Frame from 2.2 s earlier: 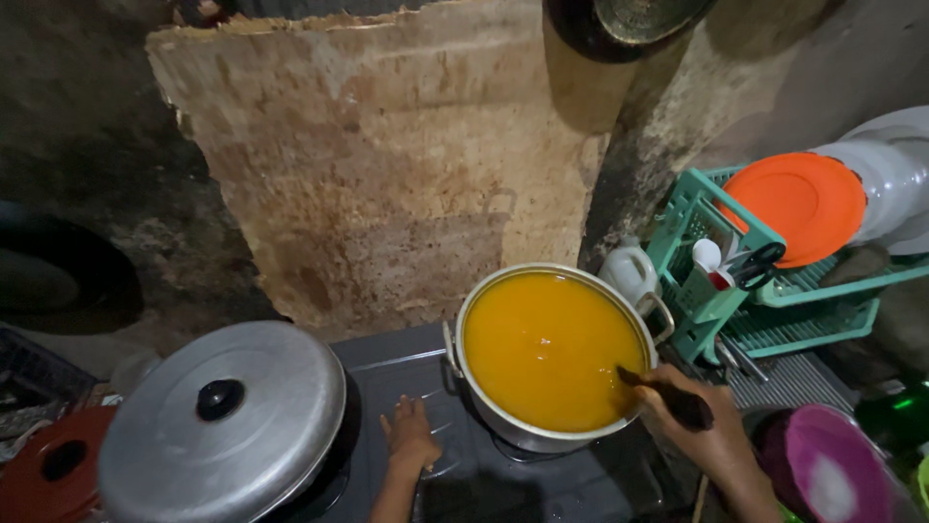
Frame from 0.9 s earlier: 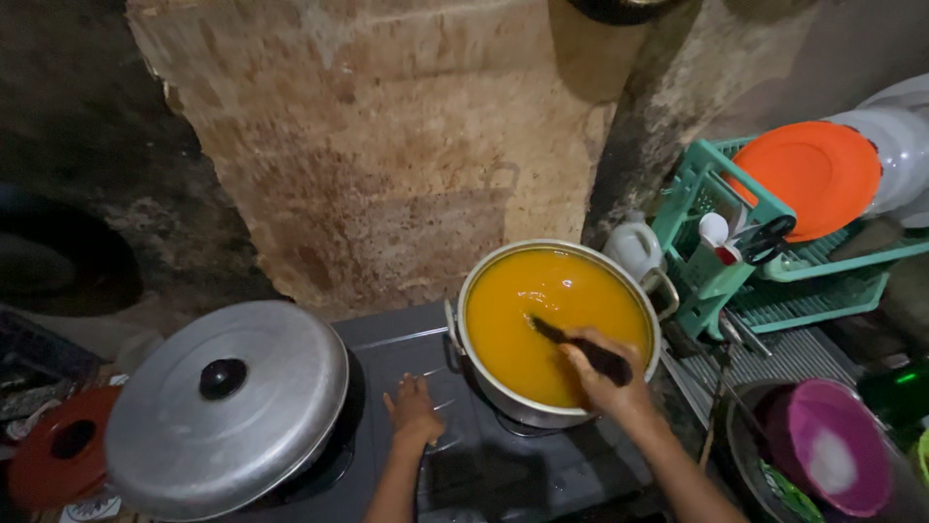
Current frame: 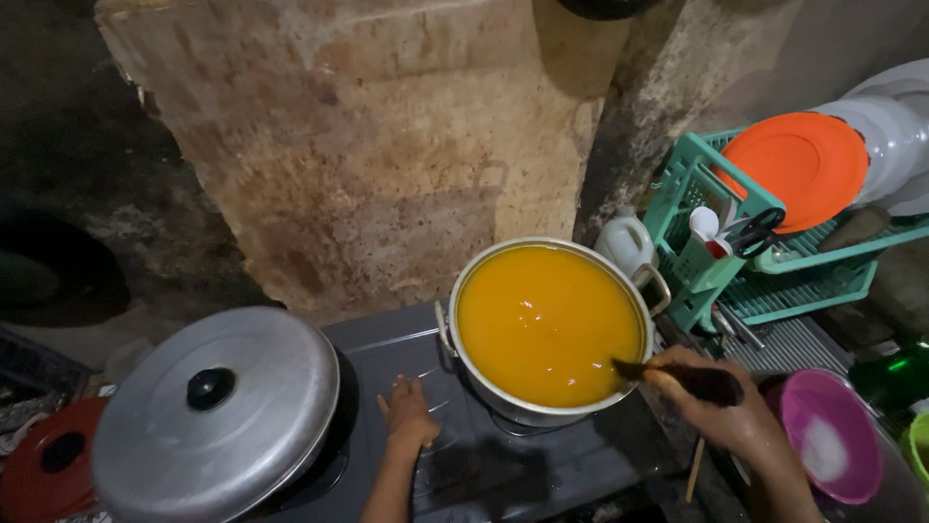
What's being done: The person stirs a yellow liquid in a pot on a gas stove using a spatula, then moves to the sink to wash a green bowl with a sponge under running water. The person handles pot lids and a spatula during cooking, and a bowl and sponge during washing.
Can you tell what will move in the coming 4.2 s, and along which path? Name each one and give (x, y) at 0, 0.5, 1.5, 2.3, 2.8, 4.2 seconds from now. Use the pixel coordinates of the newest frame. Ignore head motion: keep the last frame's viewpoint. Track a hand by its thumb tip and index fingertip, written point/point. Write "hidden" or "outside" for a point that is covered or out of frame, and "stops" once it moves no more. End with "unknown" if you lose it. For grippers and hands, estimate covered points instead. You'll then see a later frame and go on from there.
black spatula: (672, 378) (589, 392) (657, 362) (589, 394) (582, 359) (580, 388)
right hand: (650, 378)/(652, 370) (581, 395)/(579, 385) (634, 361)/(641, 347) (576, 398)/(572, 386) (571, 362)/(574, 347) (565, 393)/(562, 380)

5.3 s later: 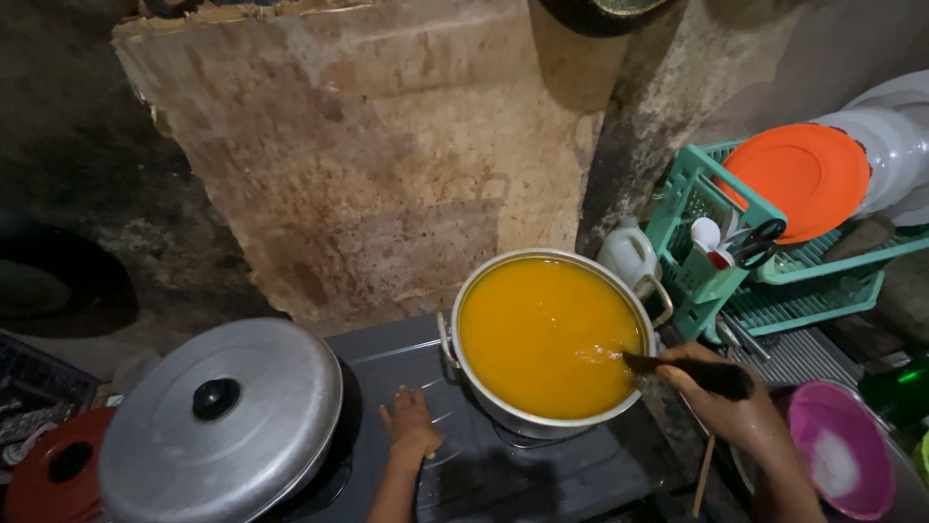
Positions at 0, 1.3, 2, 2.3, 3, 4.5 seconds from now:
black spatula: (682, 370) (606, 349) (673, 391) (616, 400) (583, 356) (579, 353)
right hand: (660, 371)/(665, 363) (590, 348)/(594, 334) (647, 395)/(649, 390) (603, 406)/(598, 395) (570, 358)/(572, 341) (567, 353)/(570, 341)

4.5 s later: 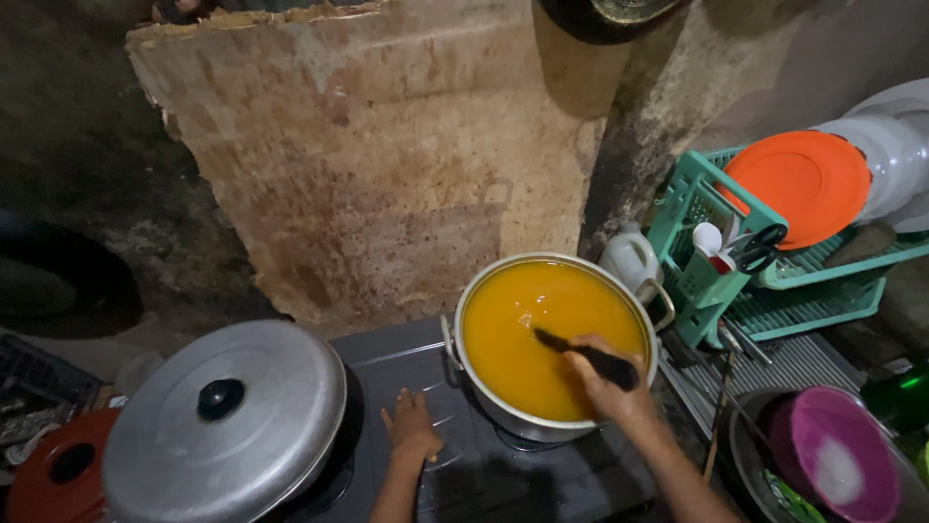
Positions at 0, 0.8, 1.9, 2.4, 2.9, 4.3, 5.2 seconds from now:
black spatula: (584, 354) (675, 400) (657, 383) (654, 412) (567, 383) (589, 398) (653, 372)
right hand: (571, 354)/(574, 343) (650, 403)/(649, 396) (641, 385)/(646, 366) (630, 418)/(629, 400) (554, 386)/(556, 375) (577, 403)/(574, 393) (637, 378)/(640, 361)

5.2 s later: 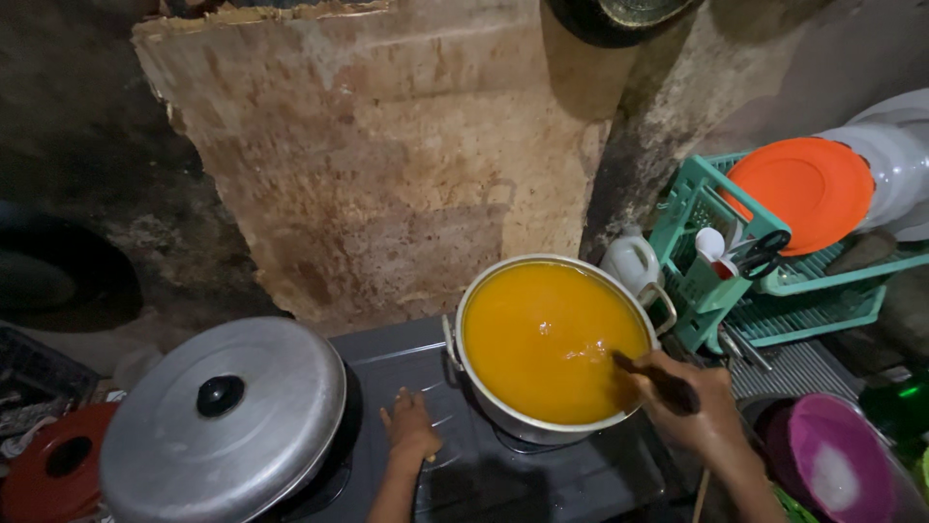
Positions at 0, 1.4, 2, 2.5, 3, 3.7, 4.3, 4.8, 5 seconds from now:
black spatula: (652, 376) (630, 357) (675, 400) (579, 395) (615, 363) (665, 403) (612, 388) (608, 372) (618, 354)
right hand: (636, 382)/(639, 364) (616, 356)/(618, 345) (646, 401)/(648, 389) (563, 397)/(565, 385) (600, 365)/(604, 347) (644, 405)/(642, 399) (601, 388)/(601, 384) (593, 372)/(600, 361) (602, 357)/(605, 341)

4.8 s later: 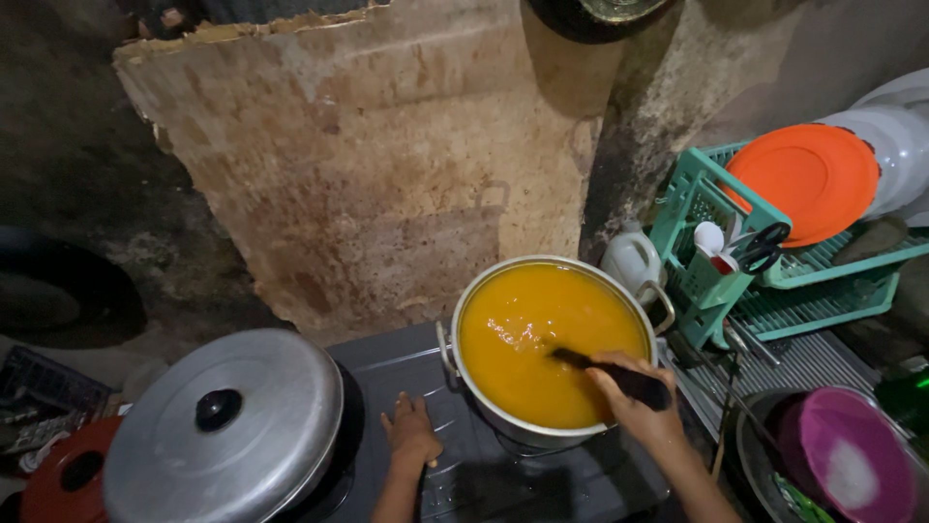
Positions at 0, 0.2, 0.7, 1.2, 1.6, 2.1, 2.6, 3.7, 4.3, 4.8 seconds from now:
black spatula: (607, 372) (616, 354) (685, 375) (631, 399) (560, 380) (636, 370) (663, 397) (645, 370) (634, 414) (564, 384)
right hand: (592, 373)/(599, 361) (600, 358)/(603, 342) (664, 381)/(667, 374) (614, 405)/(608, 396) (546, 384)/(548, 369) (629, 387)/(621, 360) (642, 400)/(639, 396) (627, 377)/(628, 365) (617, 423)/(615, 415) (554, 392)/(554, 373)

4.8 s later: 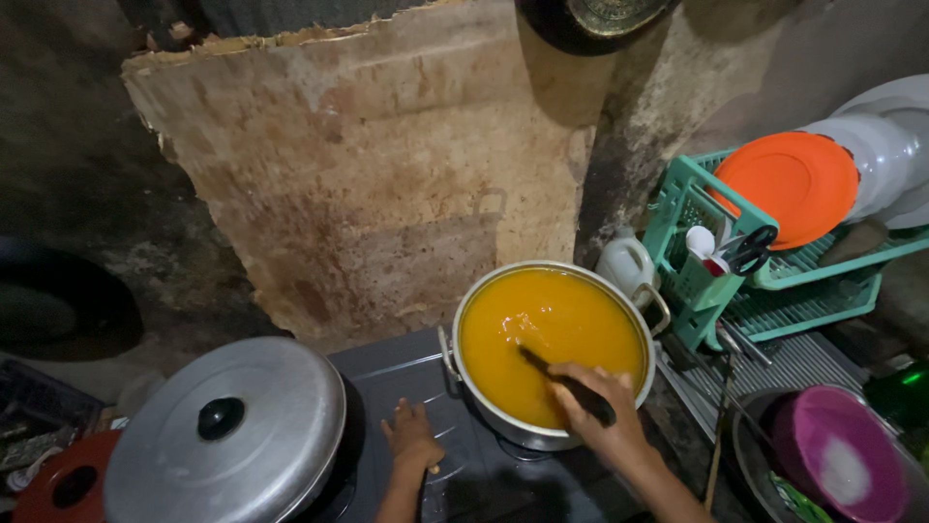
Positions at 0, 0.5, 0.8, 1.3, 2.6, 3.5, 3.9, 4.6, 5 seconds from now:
black spatula: (565, 382) (660, 371) (675, 394) (566, 411) (639, 405) (611, 382) (641, 353) (641, 349) (589, 346)
left hand: (432, 454)/(417, 404) (432, 452)/(417, 401) (433, 450)/(419, 402) (431, 448)/(416, 401) (430, 447)/(416, 401) (429, 453)/(417, 404) (430, 456)/(415, 401) (435, 483)/(433, 468) (440, 485)/(422, 463)
right hand: (556, 391)/(555, 372) (640, 377)/(645, 365) (652, 402)/(650, 396) (551, 419)/(549, 398) (622, 412)/(616, 405) (600, 385)/(602, 373) (628, 356)/(629, 346) (709, 436)/(697, 410) (643, 413)/(631, 387)

